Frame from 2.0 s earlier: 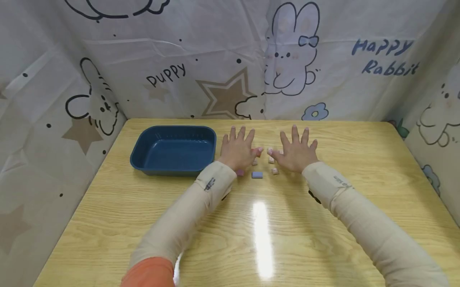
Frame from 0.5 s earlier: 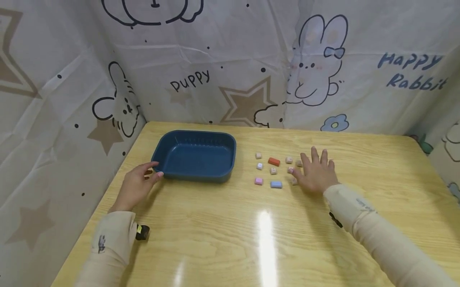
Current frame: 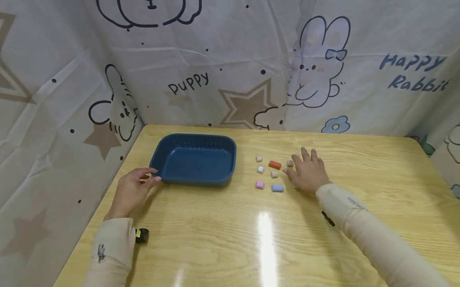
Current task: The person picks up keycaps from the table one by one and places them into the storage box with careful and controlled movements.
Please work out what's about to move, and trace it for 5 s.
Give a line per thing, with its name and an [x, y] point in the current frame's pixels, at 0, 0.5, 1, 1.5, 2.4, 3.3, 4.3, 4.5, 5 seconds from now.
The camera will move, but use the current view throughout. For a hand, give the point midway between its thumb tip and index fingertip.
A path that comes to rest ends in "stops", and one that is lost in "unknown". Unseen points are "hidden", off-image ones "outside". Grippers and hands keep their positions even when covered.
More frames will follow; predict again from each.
red keycap: [275, 165] [275, 165] [272, 161] [230, 149] [205, 166] stops
blue keycap: [277, 188] [277, 188] [277, 188] [277, 188] [277, 188] [277, 188] [274, 184] [264, 173] [224, 156]
right hand: [282, 161] [269, 162] [267, 161] [230, 151] [237, 152] [270, 184] [268, 182] [260, 174] [223, 158]

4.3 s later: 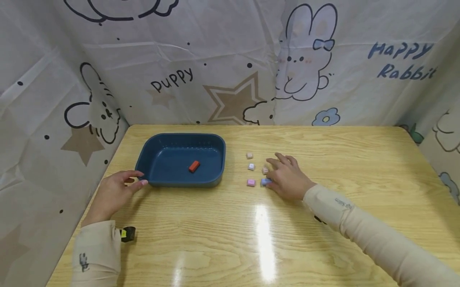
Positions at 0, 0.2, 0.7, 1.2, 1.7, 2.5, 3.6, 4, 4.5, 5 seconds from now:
blue keycap: [265, 182] [255, 171] [212, 155] [197, 162] [200, 172] stops
beige keycap: hidden hidden hidden [282, 169] hidden hidden [283, 168] [272, 166] [230, 160] [206, 160]
right hand: [259, 180] [250, 172] [212, 157] [197, 163] [205, 158] [265, 155] [275, 169] [265, 166] [225, 161] [202, 161]

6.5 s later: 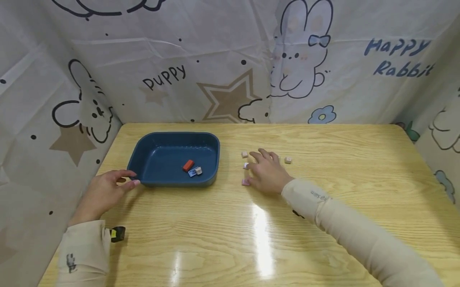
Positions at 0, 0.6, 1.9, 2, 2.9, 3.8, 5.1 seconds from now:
pink keycap: [245, 182] [245, 182] [201, 160] [195, 161] [185, 174] stops
beige keycap: [282, 180] [282, 180] [282, 180] [282, 180] [282, 180] [282, 180] [274, 174]
right hand: [239, 173] [240, 182] [199, 161] [193, 162] [204, 157] [264, 161] [265, 173]

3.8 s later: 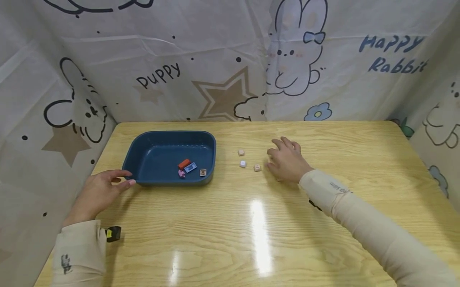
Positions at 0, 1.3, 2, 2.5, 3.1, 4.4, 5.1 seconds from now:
beige keycap: [279, 178] [271, 172] [207, 155] [198, 156] stops
right hand: [260, 159] [262, 171] [201, 157] [209, 148] [239, 146] [277, 158] [268, 156]

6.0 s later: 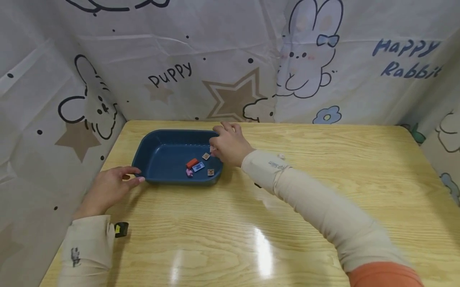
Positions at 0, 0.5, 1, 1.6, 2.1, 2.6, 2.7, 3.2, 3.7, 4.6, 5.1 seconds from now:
beige keycap: [212, 149] [212, 164] stops
beige keycap: [281, 156] [281, 156] hidden hidden [281, 158] [280, 159] [280, 159] [264, 152] [224, 148] [217, 152] [217, 152]
right hand: [209, 151] [208, 148] [236, 142] [266, 146] [274, 155] [273, 158] [273, 157] [257, 153] [220, 150] [231, 147] [252, 154]

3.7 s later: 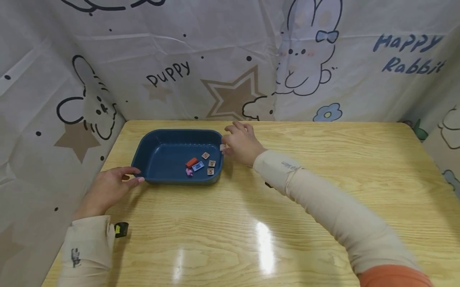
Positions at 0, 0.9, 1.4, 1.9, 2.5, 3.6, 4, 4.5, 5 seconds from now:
beige keycap: [265, 168] [265, 168] [265, 168] [265, 168] [266, 167] [218, 149] [211, 151] [215, 159] [215, 159]
right hand: [219, 149] [231, 146] [252, 153] [259, 162] [259, 168] [214, 151] [207, 147] [227, 145] [240, 150]

